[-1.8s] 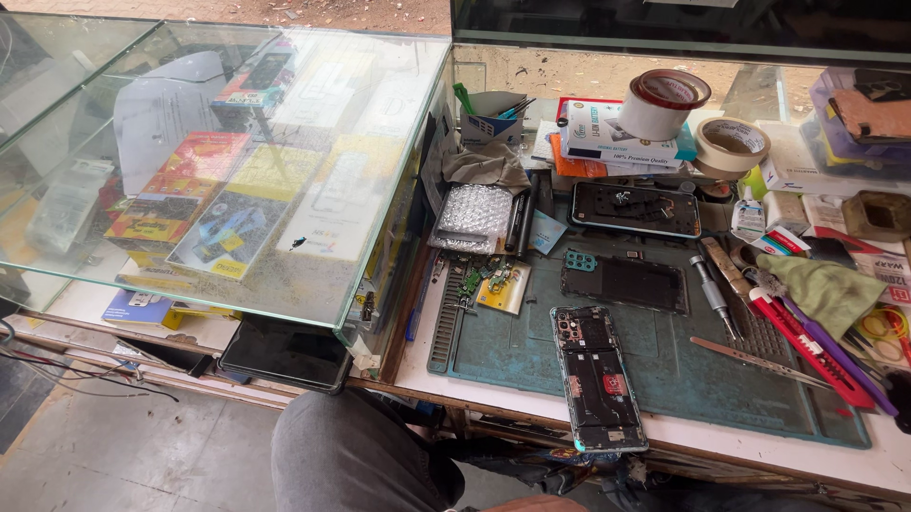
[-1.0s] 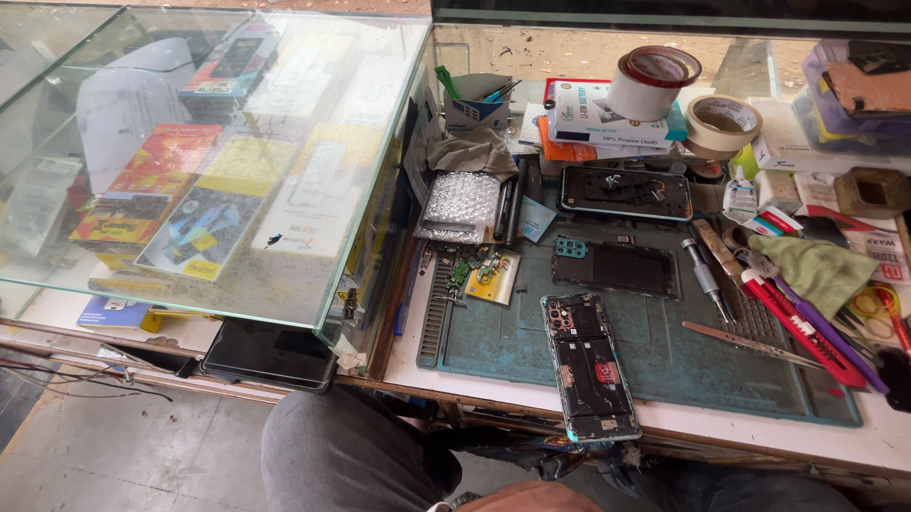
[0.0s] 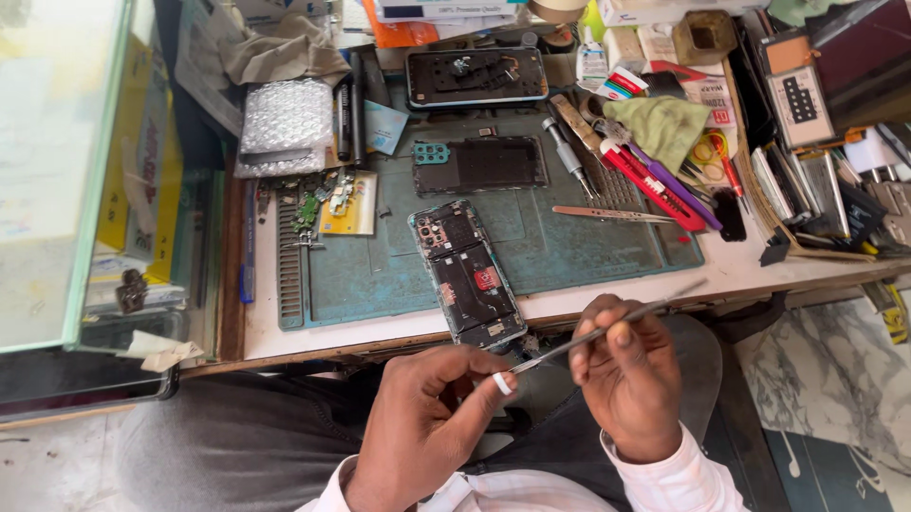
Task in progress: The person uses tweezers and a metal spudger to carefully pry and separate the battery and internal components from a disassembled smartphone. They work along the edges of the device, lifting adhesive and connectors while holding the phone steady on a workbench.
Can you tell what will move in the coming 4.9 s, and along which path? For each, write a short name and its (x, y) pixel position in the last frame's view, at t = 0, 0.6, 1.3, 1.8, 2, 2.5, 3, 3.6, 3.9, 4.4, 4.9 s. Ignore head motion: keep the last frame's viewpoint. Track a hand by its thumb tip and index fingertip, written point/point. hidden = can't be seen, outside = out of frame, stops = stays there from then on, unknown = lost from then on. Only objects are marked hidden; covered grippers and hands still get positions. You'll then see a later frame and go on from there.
thin metal spudger: (609, 327) (604, 353) (624, 352) (586, 371) (578, 384) (577, 365) (561, 341) (568, 333) (569, 329) (578, 330) (573, 343)
left hand: (505, 386)/(508, 376) (514, 424)/(508, 429) (509, 390)/(464, 302) (500, 380)/(429, 215) (503, 380)/(430, 218) (507, 379)/(436, 219) (498, 373)/(432, 217) (497, 369)/(430, 216) (498, 374)/(431, 218) (501, 375)/(433, 220) (507, 378)/(436, 222)
right hand: (625, 335)/(606, 323) (604, 352)/(666, 263) (563, 322)/(567, 300) (538, 338)/(537, 318) (530, 345)/(532, 324) (522, 330)/(530, 315) (513, 312)/(519, 294) (518, 307)/(523, 294) (516, 307)/(521, 291) (525, 308)/(527, 293) (520, 311)/(527, 301)

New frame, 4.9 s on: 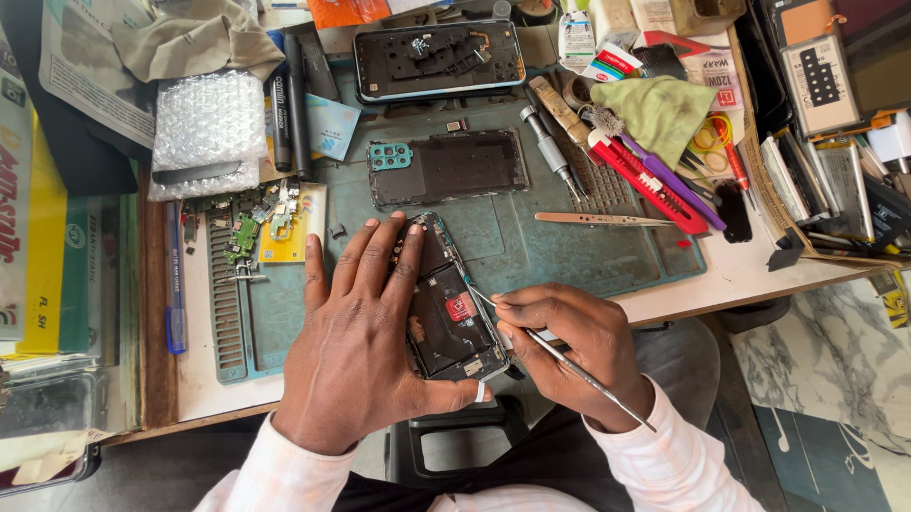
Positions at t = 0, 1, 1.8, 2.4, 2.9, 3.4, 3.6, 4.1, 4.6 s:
thin metal spudger: (562, 360) (537, 357) (542, 320) (554, 319) (509, 289) (544, 266) (557, 274) (541, 290) (600, 399)
left hand: (491, 402)/(404, 229) (480, 397)/(400, 226) (469, 389)/(390, 224) (473, 390)/(391, 225) (488, 384)/(405, 219) (494, 383)/(417, 219) (498, 388)/(415, 219) (479, 397)/(422, 215) (477, 395)/(417, 219)
right hand: (503, 325)/(511, 314) (484, 319)/(497, 309) (480, 295)/(481, 286) (497, 282)/(488, 264) (468, 268)/(479, 261) (491, 242)/(500, 238) (503, 241)/(506, 236) (502, 267)/(511, 258) (545, 387)/(549, 371)

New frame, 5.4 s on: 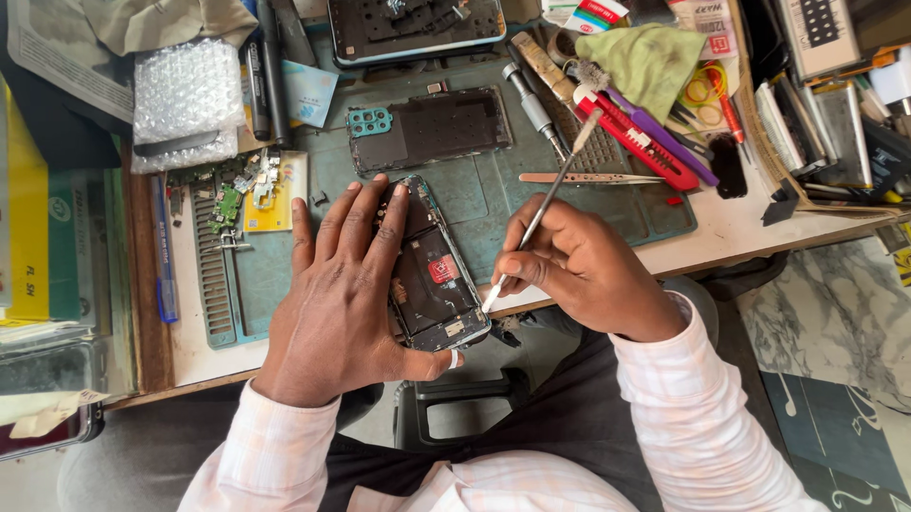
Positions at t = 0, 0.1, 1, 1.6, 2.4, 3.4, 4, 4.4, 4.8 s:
thin metal spudger: (542, 209) (541, 208) (507, 213) (518, 213) (537, 221) (503, 225) (470, 226) (487, 206) (483, 221)
right hand: (510, 264)/(512, 253) (510, 264)/(511, 252) (489, 278)/(493, 271) (496, 274)/(500, 265) (508, 276)/(516, 271) (491, 276)/(500, 270) (478, 285)/(477, 282) (483, 267)/(485, 265) (487, 282)/(488, 279)

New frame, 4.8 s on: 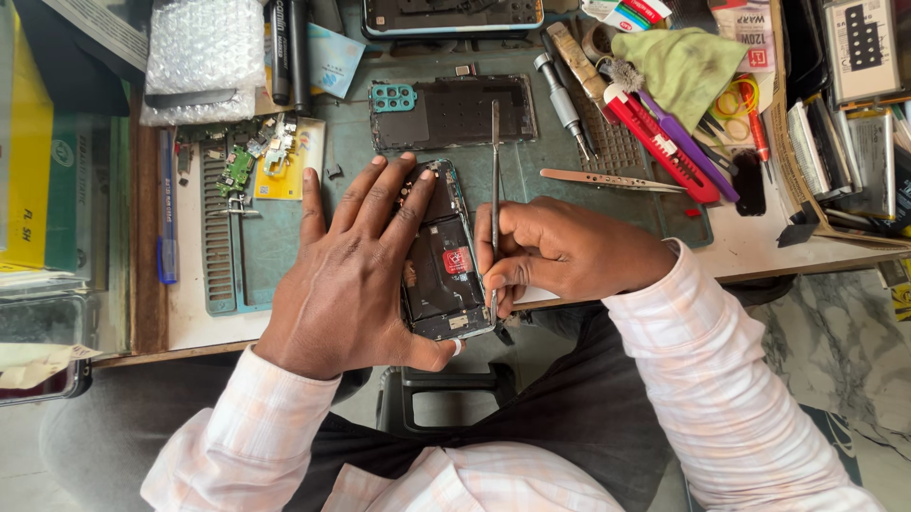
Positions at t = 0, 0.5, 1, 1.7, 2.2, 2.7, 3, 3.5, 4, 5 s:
thin metal spudger: (495, 213) (582, 213) (543, 218) (569, 225) (588, 253) (594, 283) (611, 314) (610, 345) (589, 343) (587, 325)
left hand: (463, 361)/(417, 172) (466, 358)/(416, 172) (471, 358)/(418, 172) (455, 392)/(422, 170) (477, 381)/(424, 171) (478, 366)/(428, 171) (480, 366)/(430, 169) stops
right hand: (493, 275)/(493, 272) (536, 271)/(534, 265) (514, 278)/(518, 276) (528, 283)/(527, 281) (526, 301)/(530, 296) (528, 317)/(536, 304) (533, 336)/(543, 319) (523, 350)/(531, 337) (512, 359)/(519, 342) (513, 350)/(523, 333)

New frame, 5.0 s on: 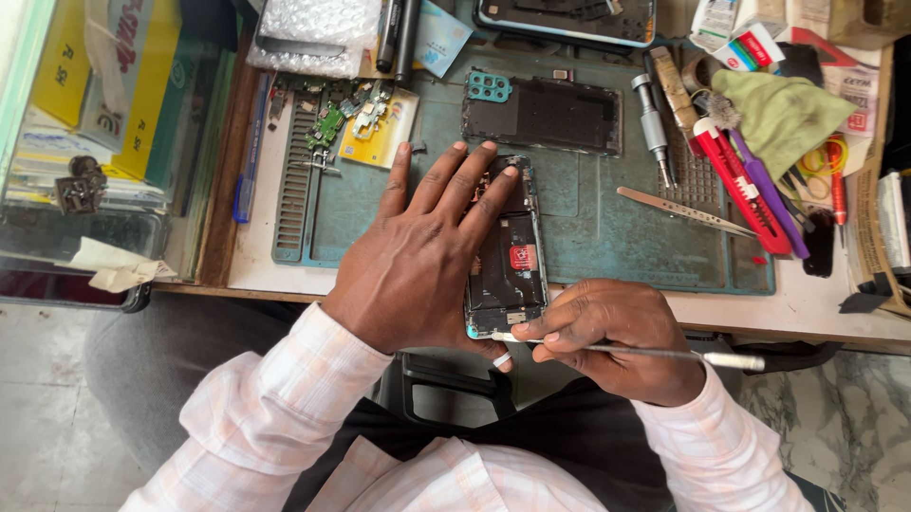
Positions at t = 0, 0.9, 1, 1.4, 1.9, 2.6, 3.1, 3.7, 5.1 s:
thin metal spudger: (628, 350) (646, 360) (644, 361) (651, 347) (637, 366) (643, 358) (638, 367) (640, 369) (635, 358)
right hand: (545, 360)/(561, 345) (541, 356)/(577, 347) (538, 358)/(576, 349) (551, 348)/(583, 342) (531, 362)/(567, 354) (539, 345)/(576, 344) (538, 351)/(578, 347) (532, 360)/(572, 347) (536, 345)/(570, 343)

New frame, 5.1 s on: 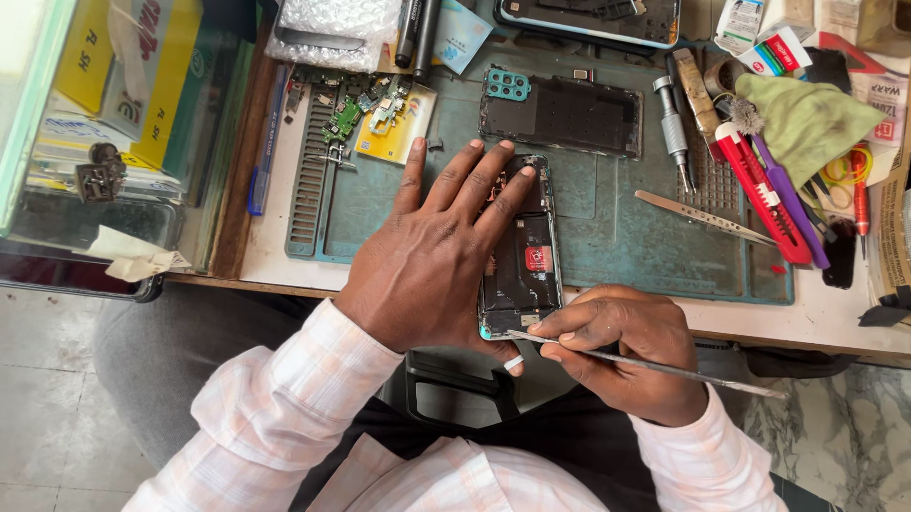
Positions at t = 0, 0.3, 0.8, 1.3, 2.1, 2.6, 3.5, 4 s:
thin metal spudger: (646, 364) (645, 361) (650, 341) (641, 339) (647, 345) (642, 331) (635, 339) (644, 345)
right hand: (546, 348)/(581, 347) (542, 354)/(583, 353) (552, 336)/(580, 336) (544, 345)/(575, 344) (538, 348)/(572, 347) (540, 342)/(564, 339) (534, 346)/(553, 343) (536, 344)/(562, 343)

